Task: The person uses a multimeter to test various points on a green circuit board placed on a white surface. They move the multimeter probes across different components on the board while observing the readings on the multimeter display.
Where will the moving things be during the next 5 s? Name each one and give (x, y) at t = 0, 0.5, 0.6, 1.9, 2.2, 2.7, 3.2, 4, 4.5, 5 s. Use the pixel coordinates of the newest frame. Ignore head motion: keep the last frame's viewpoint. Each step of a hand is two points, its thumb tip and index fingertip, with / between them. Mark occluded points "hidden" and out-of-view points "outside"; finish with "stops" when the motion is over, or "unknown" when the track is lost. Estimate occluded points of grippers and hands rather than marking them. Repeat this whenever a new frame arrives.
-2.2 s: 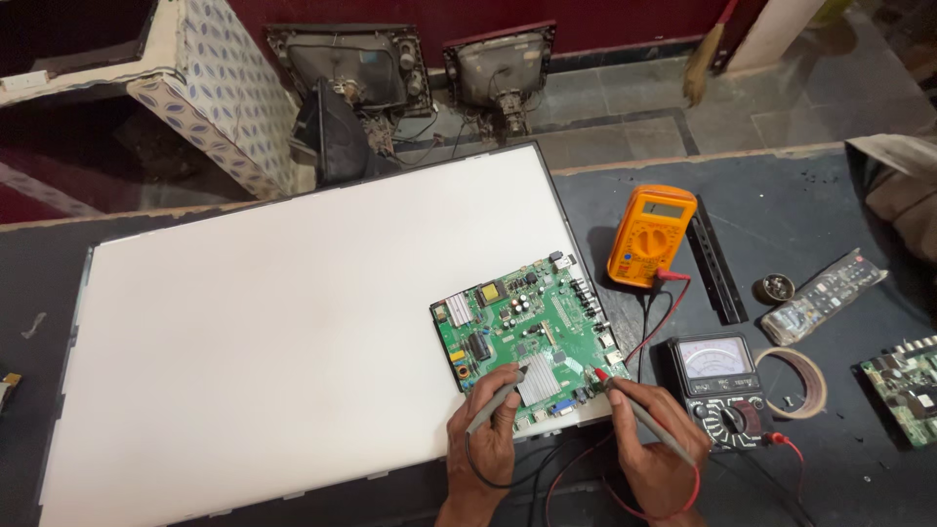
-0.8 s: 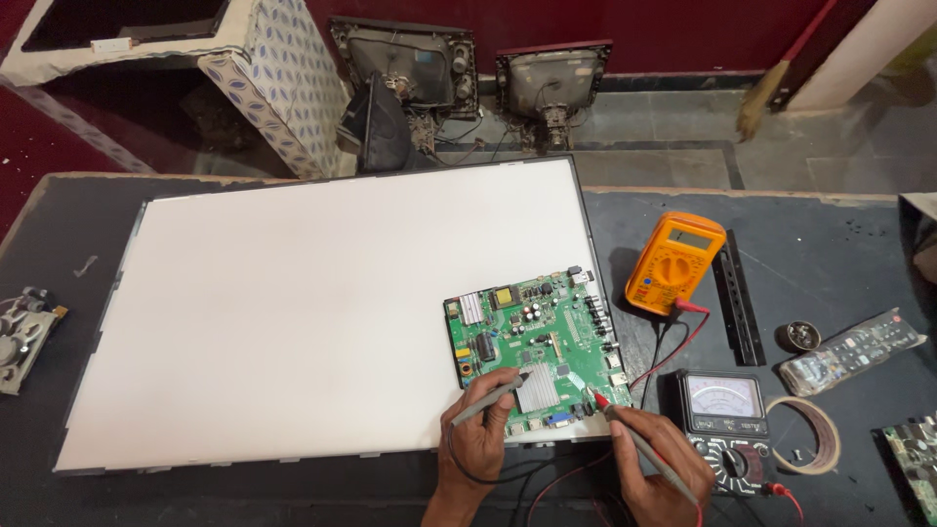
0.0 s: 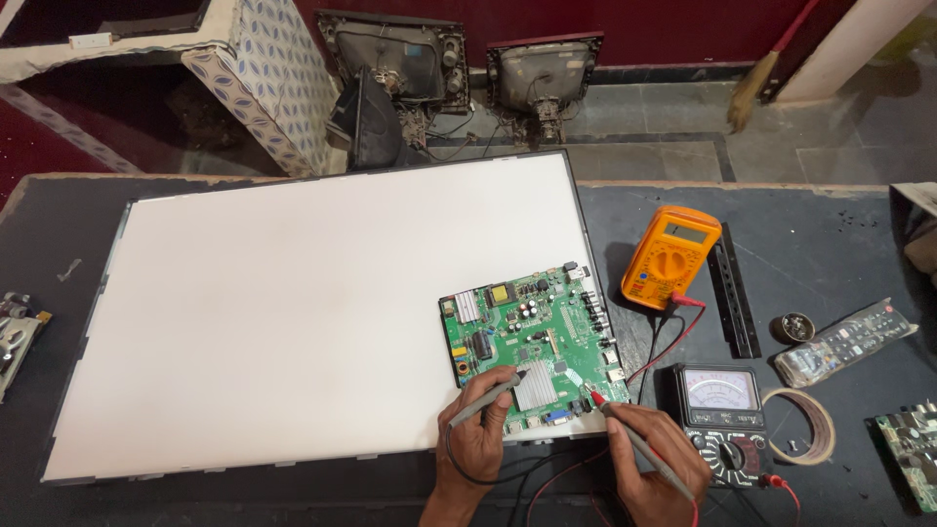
grey multimeter probe with black tip: (486, 398) (484, 399) (484, 399) (486, 404) (487, 404) (485, 406) (481, 409) (475, 410) (474, 410) (467, 408)
grey multimeter probe with red tip: (640, 444) (603, 436) (596, 436) (589, 436) (589, 436) (591, 438) (594, 439) (607, 436) stops
left hand: (506, 389)/(508, 371) (506, 390)/(508, 372) (505, 389)/(508, 372) (509, 393)/(510, 379) (507, 394)/(509, 381) (507, 396)/(507, 384) (503, 397)/(505, 386) (497, 398)/(502, 388) (495, 398)/(500, 389) (487, 397)/(493, 389)
right hand: (615, 417)/(617, 406) (576, 418)/(578, 404) (568, 419)/(570, 406) (564, 422)/(562, 409) (563, 423)/(561, 411) (565, 423)/(561, 412) (567, 421)/(563, 411) (581, 418)/(574, 408) stops

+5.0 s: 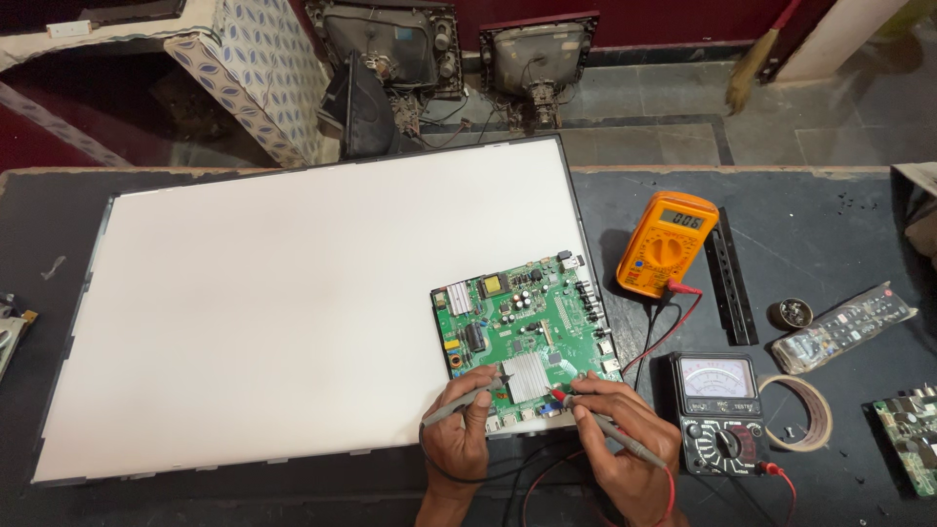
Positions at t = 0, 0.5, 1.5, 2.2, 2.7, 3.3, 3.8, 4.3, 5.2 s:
grey multimeter probe with black tip: (463, 400) (461, 398) (467, 384) (496, 370) stops
grey multimeter probe with red tip: (608, 426) (616, 427) (609, 414) (611, 387) (608, 388) stops
left hand: (483, 388)/(489, 381) (481, 387)/(488, 377) (489, 372)/(498, 363) (516, 359)/(518, 351) stops
right hand: (580, 407)/(576, 401) (589, 405)/(586, 397) (584, 390)/(587, 381) (582, 367)/(581, 361) (579, 369)/(578, 363) stops

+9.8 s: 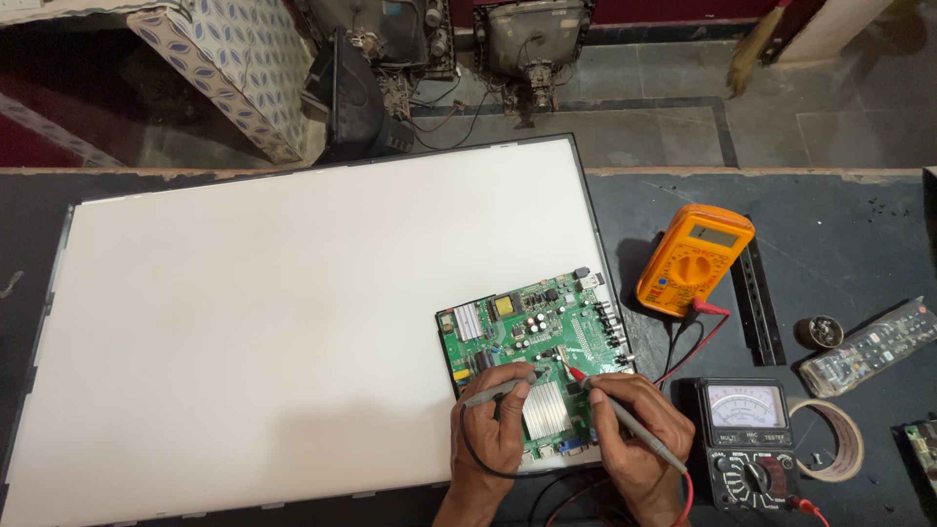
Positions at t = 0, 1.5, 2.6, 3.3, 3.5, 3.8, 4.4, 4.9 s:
grey multimeter probe with black tip: (501, 388) (497, 386) (474, 445) (516, 379) (528, 368) (550, 372) (557, 380) (563, 383)
grey multimeter probe with red tip: (625, 417) (603, 410) (675, 492) (684, 467) (635, 422) (643, 394) (639, 380) (634, 380)
left hand: (521, 377)/(526, 370) (522, 376)/(525, 369) (496, 429)/(500, 422) (539, 368)/(539, 353) (554, 356)/(548, 337) (571, 354)/(569, 341) (576, 356)/(572, 337) (576, 362)/(574, 340)
right hand: (594, 388)/(594, 381) (576, 387)/(577, 378) (649, 455)/(647, 459) (651, 424)/(647, 427) (610, 403)/(609, 380) (624, 372)/(618, 352) (618, 356)/(614, 341) (615, 357)/(610, 341)

